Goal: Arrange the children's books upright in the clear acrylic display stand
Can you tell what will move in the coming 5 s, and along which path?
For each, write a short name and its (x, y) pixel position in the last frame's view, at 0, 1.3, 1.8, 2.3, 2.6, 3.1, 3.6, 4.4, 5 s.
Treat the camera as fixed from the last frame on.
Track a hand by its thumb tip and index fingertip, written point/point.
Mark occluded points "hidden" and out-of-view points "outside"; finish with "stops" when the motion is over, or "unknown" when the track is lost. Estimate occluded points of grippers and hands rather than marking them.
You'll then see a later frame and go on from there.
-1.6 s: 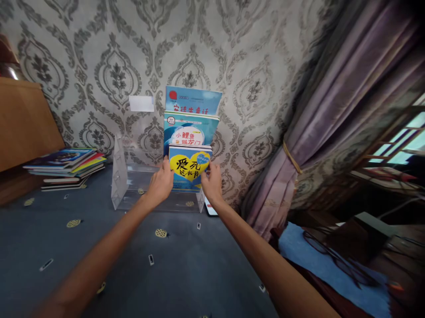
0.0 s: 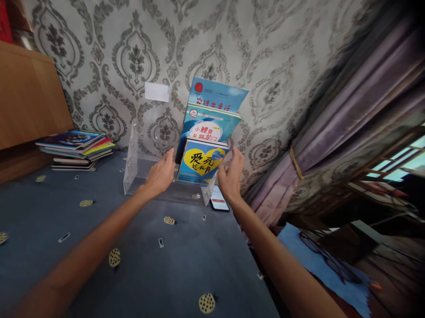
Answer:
blue book with Earth cover: (80, 140) (80, 140) (80, 140) (80, 140) (80, 140) (80, 140) (75, 137) (69, 167) (70, 197)
left hand: (173, 164)/(173, 150) (176, 166)/(181, 151) (183, 167)/(186, 153) (176, 173)/(184, 159) (164, 186)/(173, 175) (90, 183)/(100, 178) (75, 151)/(79, 146) (57, 197)/(74, 189) (64, 190)/(65, 184)

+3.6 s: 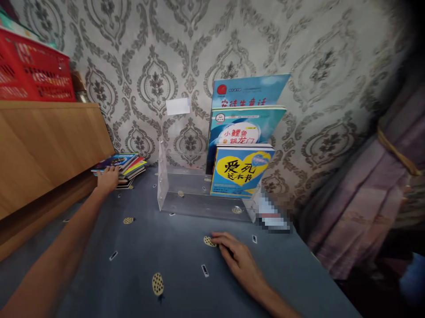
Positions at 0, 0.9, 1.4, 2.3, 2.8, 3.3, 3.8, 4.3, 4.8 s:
blue book with Earth cover: (116, 162) (113, 189) (114, 216) (143, 259) (202, 269) (205, 272) (205, 271) (203, 268) (201, 266)
left hand: (116, 174)/(119, 169) (105, 217)/(117, 209) (110, 210)/(111, 204) (140, 247)/(138, 235) (182, 250)/(186, 243) (182, 241)/(186, 234) (182, 241)/(186, 235) (187, 244)/(193, 236) (211, 239)/(218, 233)
right hand: (219, 245)/(209, 244) (218, 248)/(206, 247) (217, 250)/(206, 249) (215, 252)/(203, 250) (222, 247)/(212, 240) (192, 253)/(186, 239) (220, 241)/(211, 230) (228, 226)/(219, 216) (227, 226)/(218, 216)

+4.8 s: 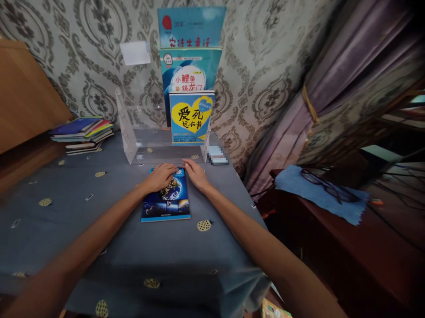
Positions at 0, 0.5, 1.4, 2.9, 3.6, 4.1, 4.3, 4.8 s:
left hand: (173, 175)/(179, 171) (176, 176)/(185, 174) (173, 217)/(190, 218) (151, 177)/(156, 173) stops
right hand: (185, 164)/(180, 160) (186, 164)/(179, 161) (180, 171)/(175, 166) (169, 195)/(164, 189) (168, 178)/(163, 173) (172, 177)/(171, 170) (172, 178)/(171, 170) (173, 191)/(172, 178)

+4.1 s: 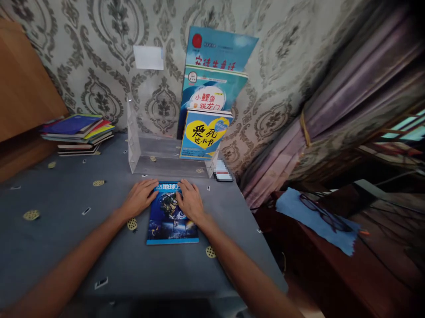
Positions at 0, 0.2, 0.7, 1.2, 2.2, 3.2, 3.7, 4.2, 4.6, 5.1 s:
blue book with Earth cover: (173, 210) (171, 211) (172, 210) (171, 211) (171, 210) (159, 214) stops
left hand: (157, 191)/(160, 184) (157, 192)/(160, 184) (156, 191)/(159, 184) (156, 191)/(159, 182) (159, 190)/(159, 186) (163, 184)/(165, 184) (189, 215)/(183, 209) (189, 211)/(181, 212) stops
right hand: (177, 192)/(175, 184) (177, 193)/(175, 184) (178, 208)/(177, 193) (178, 230)/(175, 197) (184, 198)/(183, 187) (191, 195)/(188, 196) (198, 190)/(194, 189) (205, 188)/(199, 186) (206, 188)/(199, 185) (195, 198)/(190, 195)

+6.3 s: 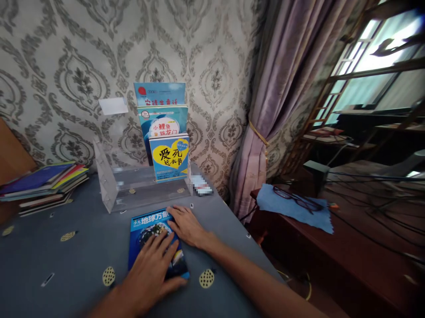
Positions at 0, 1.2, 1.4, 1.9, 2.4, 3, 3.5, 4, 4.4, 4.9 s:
left hand: (184, 279)/(181, 242) (179, 273)/(179, 254) (178, 271)/(177, 255) (175, 269)/(177, 256) (174, 268)/(177, 254) (178, 279)/(177, 260) (169, 257)/(171, 253) (140, 224)/(144, 218) stops
right hand: (169, 222)/(165, 211) (178, 236)/(169, 233) (174, 238)/(168, 239) (174, 238)/(169, 242) (174, 238)/(170, 242) (174, 259)/(168, 252) (176, 271)/(167, 247) (164, 250)/(158, 243) (143, 227)/(140, 215) (163, 219)/(160, 211)

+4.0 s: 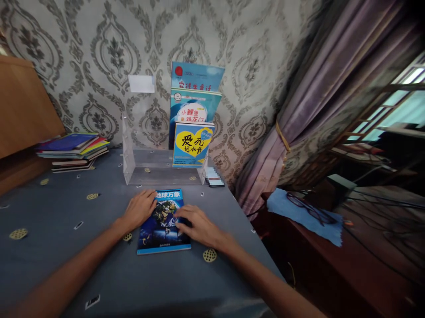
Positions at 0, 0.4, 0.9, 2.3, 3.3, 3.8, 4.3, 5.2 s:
left hand: (155, 199)/(158, 195) (153, 200)/(158, 193) (154, 199)/(158, 194) (166, 196)/(169, 193) (173, 195)/(178, 191) (174, 201)/(183, 201) (170, 203)/(183, 205) (172, 203)/(182, 205)
right hand: (176, 224)/(171, 218) (157, 202)/(155, 191) (175, 199)/(173, 192) (184, 192)/(177, 187) (184, 198)/(175, 186) (188, 209)/(177, 201) (189, 214)/(177, 208) (196, 250)/(181, 244)

